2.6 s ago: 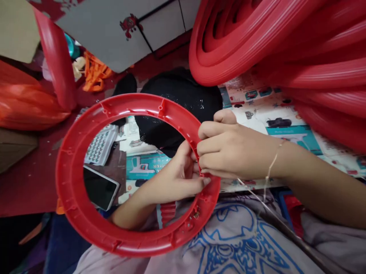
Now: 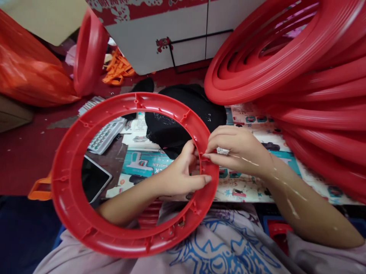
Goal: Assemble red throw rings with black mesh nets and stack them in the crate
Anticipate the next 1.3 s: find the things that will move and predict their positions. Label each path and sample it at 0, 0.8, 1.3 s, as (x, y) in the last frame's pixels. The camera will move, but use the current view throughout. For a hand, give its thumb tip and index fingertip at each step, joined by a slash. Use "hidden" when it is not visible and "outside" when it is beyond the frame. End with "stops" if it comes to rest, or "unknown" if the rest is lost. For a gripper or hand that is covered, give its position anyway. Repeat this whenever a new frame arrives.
thin LED light wire: (276, 174) (286, 181) (274, 188)
left hand: (209, 177)/(209, 148) (209, 178)/(210, 147) (212, 182)/(217, 151)
right hand: (206, 153)/(208, 156) (208, 156)/(206, 164) (209, 160)/(211, 163)

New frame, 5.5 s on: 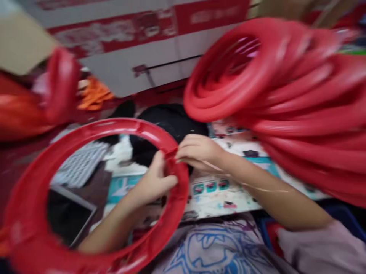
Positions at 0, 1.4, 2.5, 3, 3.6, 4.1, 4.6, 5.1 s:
red plastic ring half: (97, 199) (111, 208) (110, 216) (114, 213) (105, 211) (107, 212) (108, 216) (105, 212)
thin LED light wire: (254, 187) (243, 149) (247, 148) (249, 140) (269, 153) (252, 131) (253, 156) (236, 130)
left hand: (188, 170)/(185, 152) (190, 192)/(193, 163) (191, 185)/(188, 166) (192, 201)/(193, 181) (191, 182)/(184, 162) (191, 203)/(193, 178) (191, 189)/(185, 161) (189, 199)/(187, 175)
right hand: (174, 161)/(173, 162) (184, 167)/(183, 171) (186, 174)/(185, 178) (186, 173)/(184, 178) (184, 173)/(179, 175) (182, 174)/(180, 177) stops

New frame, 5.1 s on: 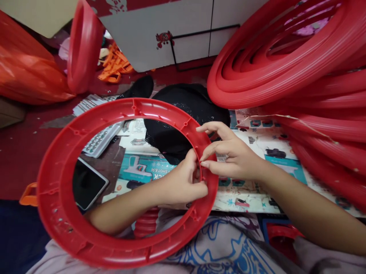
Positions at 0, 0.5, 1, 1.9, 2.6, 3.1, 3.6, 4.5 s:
thin LED light wire: (289, 117) (287, 130) (286, 133) (238, 159) hidden hidden (250, 154) (255, 166)
left hand: (208, 186)/(208, 161) (208, 196)/(212, 170) (208, 199)/(214, 170) (204, 191)/(209, 164) (216, 188)/(215, 155) (208, 181)/(205, 150) (214, 189)/(212, 155) (209, 189)/(214, 160)

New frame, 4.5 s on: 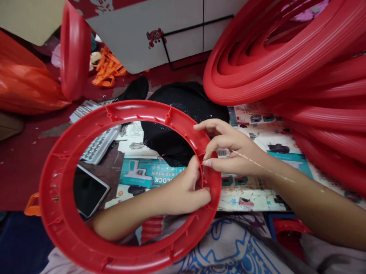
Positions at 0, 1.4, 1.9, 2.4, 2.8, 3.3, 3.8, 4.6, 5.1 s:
red plastic ring half: (130, 187) (132, 185) (135, 187) (133, 187) (135, 186) (133, 182) (137, 189) (137, 191) (139, 186)
thin LED light wire: (257, 164) (265, 175) (252, 152) (251, 158) (250, 163) (246, 155) (245, 165) (238, 154) (238, 153)
left hand: (211, 191)/(215, 160) (206, 185)/(209, 156) (210, 192)/(214, 166) (209, 190)/(214, 164) (209, 192)/(214, 166) (209, 198)/(214, 176) (209, 202)/(218, 171) (212, 180)/(212, 161) (217, 188)/(215, 164)
right hand: (207, 160)/(207, 163) (205, 159)/(202, 162) (208, 157)/(204, 162) (205, 165)/(201, 163) (202, 168)/(206, 169) (204, 168)/(207, 170) (204, 167)/(208, 167) (207, 154)/(204, 158) (204, 154)/(204, 159)

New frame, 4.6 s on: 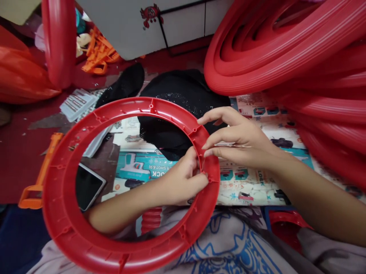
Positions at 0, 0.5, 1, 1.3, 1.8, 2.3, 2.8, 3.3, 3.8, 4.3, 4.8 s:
red plastic ring half: (132, 186) (133, 181) (136, 187) (131, 188) (132, 184) (132, 183) (125, 181) (124, 178) (138, 186) (131, 187) (138, 190)
thin LED light wire: (240, 148) (240, 147) (256, 155) (253, 149) (252, 152) (254, 157) (253, 156) (238, 149) (265, 165) (244, 151) (262, 171)
left hand: (212, 175)/(211, 155) (217, 183)/(215, 158) unknown
right hand: (206, 148)/(204, 152) (204, 148)/(204, 153) (207, 155)/(205, 160) (206, 157)/(204, 160) (204, 155)/(205, 160) (209, 156)/(208, 163) (208, 158)/(207, 164) (201, 154)/(200, 155) (204, 149)/(202, 153) (205, 154)/(203, 157) (205, 148)/(204, 152)

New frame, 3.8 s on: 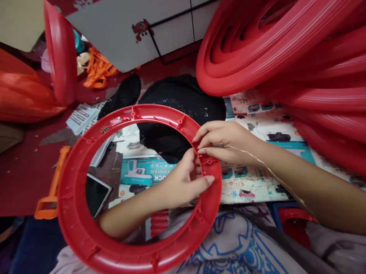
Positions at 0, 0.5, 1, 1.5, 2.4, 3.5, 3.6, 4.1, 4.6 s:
red plastic ring half: (140, 190) (133, 191) (140, 193) (133, 190) (132, 192) (137, 192) (137, 193) (137, 194) (130, 195)
thin LED light wire: (260, 161) (238, 149) (257, 167) (255, 150) (256, 162) (268, 106) (266, 110) (260, 139) (254, 171)
left hand: (212, 175)/(209, 156) (208, 169)/(205, 149) (211, 170)/(208, 151) (207, 167)/(209, 152) (212, 165)/(207, 148) (208, 185)/(209, 164) (209, 186)/(210, 166) (211, 189)/(214, 163) (215, 189)/(213, 173)
right hand: (200, 150)/(199, 155) (201, 155)/(199, 158) (201, 149)/(200, 153) (203, 151)/(202, 154) (203, 151)/(200, 158) (202, 152)/(200, 156) (201, 152)/(200, 157) (205, 163)/(197, 162) (206, 163)/(207, 167)

